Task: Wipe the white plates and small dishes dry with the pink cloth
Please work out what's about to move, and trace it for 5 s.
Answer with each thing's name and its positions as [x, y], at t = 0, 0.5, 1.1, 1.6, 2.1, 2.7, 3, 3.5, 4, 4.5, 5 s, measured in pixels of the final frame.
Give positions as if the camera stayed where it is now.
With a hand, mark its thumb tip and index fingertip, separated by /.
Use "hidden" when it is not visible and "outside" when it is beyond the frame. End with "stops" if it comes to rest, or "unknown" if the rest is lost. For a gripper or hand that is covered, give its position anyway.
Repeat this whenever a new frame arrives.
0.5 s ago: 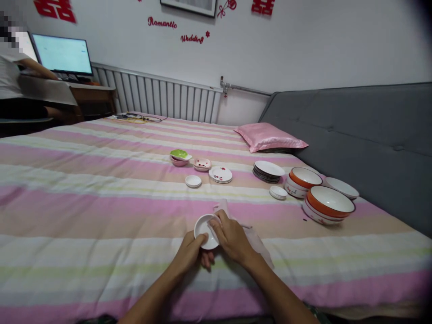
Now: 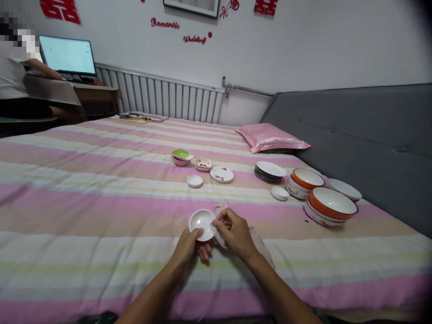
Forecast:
small white dish: [203, 225] [214, 241] [211, 242] [204, 237] [194, 227] [199, 233] [207, 243] [208, 228] [204, 226] [209, 226] [208, 244]
pink cloth: [244, 234] [237, 232] [242, 234] [225, 231] [220, 227] [214, 210] [214, 208] stops
left hand: [204, 230]/[210, 242] [213, 243]/[217, 257] [210, 228]/[217, 248] [209, 226]/[211, 236] [198, 220]/[200, 227] [202, 222]/[204, 231] [211, 230]/[212, 238] [209, 235]/[210, 224] [203, 231]/[206, 222] [209, 231]/[205, 211] [202, 238]/[216, 223]
right hand: [216, 220]/[219, 222] [219, 215]/[217, 219] [215, 221]/[211, 225] [223, 213]/[217, 212] [228, 247]/[223, 223] [238, 218]/[229, 205] [217, 221]/[211, 214] [215, 223]/[214, 218] [216, 219]/[216, 218] [214, 221]/[221, 218] [213, 229]/[209, 227]

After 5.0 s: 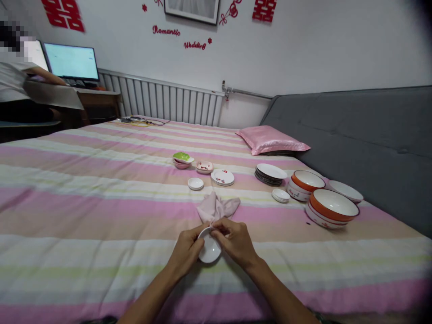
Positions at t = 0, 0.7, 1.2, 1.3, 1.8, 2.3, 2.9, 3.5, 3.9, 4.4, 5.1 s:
small white dish: [209, 246] [215, 226] [211, 243] [209, 245] [212, 223] [213, 224] [216, 228] [212, 241] [208, 249] [214, 230] [213, 240]
left hand: [203, 240]/[217, 225] [212, 233]/[209, 214] [202, 239]/[215, 228] [201, 238]/[215, 229] [216, 235]/[208, 212] [214, 236]/[206, 211] [218, 240]/[212, 213] [204, 242]/[211, 217] [199, 239]/[210, 220] [213, 234]/[209, 219] [207, 236]/[214, 223]
right hand: [214, 231]/[210, 229] [221, 220]/[222, 219] [216, 232]/[214, 229] [214, 233]/[213, 231] [219, 220]/[220, 217] [218, 221]/[218, 214] [222, 218]/[224, 216] [218, 227]/[214, 224] [212, 234]/[206, 231] [222, 219]/[224, 216] [218, 226]/[214, 225]

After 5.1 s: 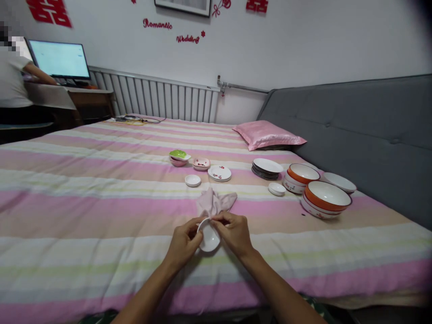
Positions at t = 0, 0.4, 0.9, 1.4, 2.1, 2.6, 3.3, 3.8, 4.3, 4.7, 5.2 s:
small white dish: [209, 235] [207, 238] [211, 230] [210, 229] [194, 216] [186, 214] [193, 219] [195, 221] [202, 231] [203, 231] [195, 224]
pink cloth: [215, 203] [215, 203] [216, 201] [217, 201] [218, 205] [288, 193] [241, 217] [233, 219] [239, 218] stops
left hand: [203, 231]/[209, 219] [203, 229]/[210, 221] [211, 231]/[210, 220] [209, 228]/[208, 216] [194, 219]/[189, 209] [186, 218]/[185, 212] [201, 225]/[198, 216] [204, 221]/[211, 216] [207, 226]/[202, 219] [202, 222]/[198, 216] [192, 217]/[189, 216]
right hand: [214, 221]/[210, 220] [211, 224]/[207, 221] [217, 217]/[215, 215] [215, 216]/[216, 211] [204, 233]/[200, 223] [313, 187]/[316, 183] [207, 225]/[200, 219] [199, 242]/[191, 224] [210, 226]/[203, 210] [217, 220]/[203, 211] [215, 223]/[204, 208]

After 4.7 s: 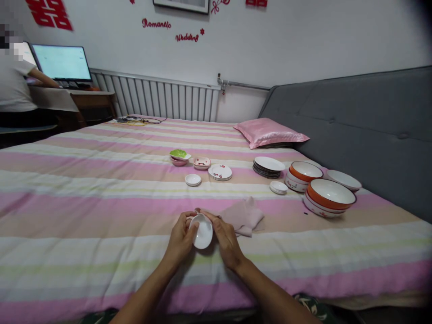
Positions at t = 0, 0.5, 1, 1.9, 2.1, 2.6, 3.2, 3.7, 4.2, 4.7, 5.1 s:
small white dish: [201, 231] [194, 224] [196, 226] [195, 221] [198, 223] [208, 221] [206, 227] [206, 224] [205, 224] [196, 223] [202, 227]
left hand: [200, 222]/[197, 216] [190, 217]/[187, 215] [188, 226]/[196, 218] [186, 226]/[193, 217] [189, 228]/[196, 220] [199, 228]/[201, 215] [193, 232]/[202, 222] [201, 230]/[206, 225] [204, 223]/[216, 217] [207, 232]/[193, 206] [211, 241]/[201, 207]
right hand: [215, 219]/[201, 211] [212, 223]/[202, 208] [207, 226]/[197, 212] [210, 223]/[202, 218] [208, 225]/[204, 220] [220, 219]/[211, 209] [218, 226]/[207, 214] [218, 221]/[215, 211] [219, 223]/[206, 214] [214, 226]/[207, 208] [217, 218]/[206, 206]

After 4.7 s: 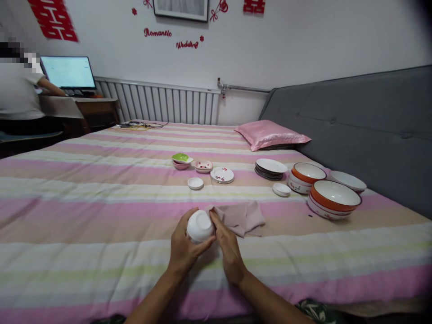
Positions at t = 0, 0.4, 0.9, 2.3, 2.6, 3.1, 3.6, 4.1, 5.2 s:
small white dish: [200, 227] [207, 231] [202, 219] [207, 226] [206, 226] [205, 225] [209, 236] [205, 230] [205, 220]
left hand: [212, 236]/[197, 210] [216, 245]/[205, 210] [208, 228]/[207, 212] [204, 226]/[204, 214] [203, 222]/[203, 210] [203, 225]/[202, 212] [214, 238]/[207, 219] [206, 228]/[199, 211] [207, 231]/[201, 205]
right hand: [218, 230]/[211, 212] [221, 221]/[209, 210] [213, 228]/[212, 208] [223, 217]/[214, 213] [215, 225]/[211, 214] [218, 218]/[213, 214] [216, 219]/[211, 216] [216, 224]/[211, 219] [212, 225]/[209, 223]

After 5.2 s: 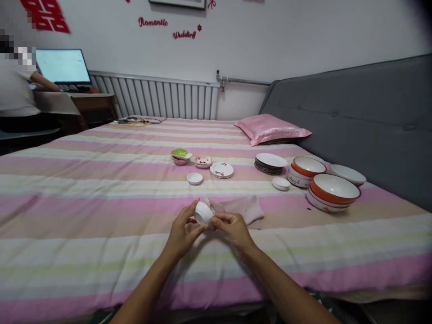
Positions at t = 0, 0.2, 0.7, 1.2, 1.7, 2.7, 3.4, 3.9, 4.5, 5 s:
small white dish: [204, 214] [206, 217] [207, 215] [204, 212] [205, 214] [203, 212] [207, 217] [202, 211] [200, 216] [199, 223]
left hand: [206, 225]/[200, 199] [203, 227]/[205, 203] [204, 226]/[203, 203] [208, 222]/[198, 200] [204, 226]/[202, 202] [207, 222]/[197, 200] [202, 226]/[206, 205] [206, 220]/[202, 204] [203, 218]/[198, 212] [213, 227]/[208, 218]
right hand: [211, 219]/[207, 217] [210, 220]/[207, 218] [214, 216]/[209, 215] [209, 220]/[206, 218] [210, 220]/[207, 218] [210, 219]/[206, 218] [212, 218]/[208, 216] [213, 217]/[204, 205] [216, 213]/[219, 213] [206, 228]/[203, 227]

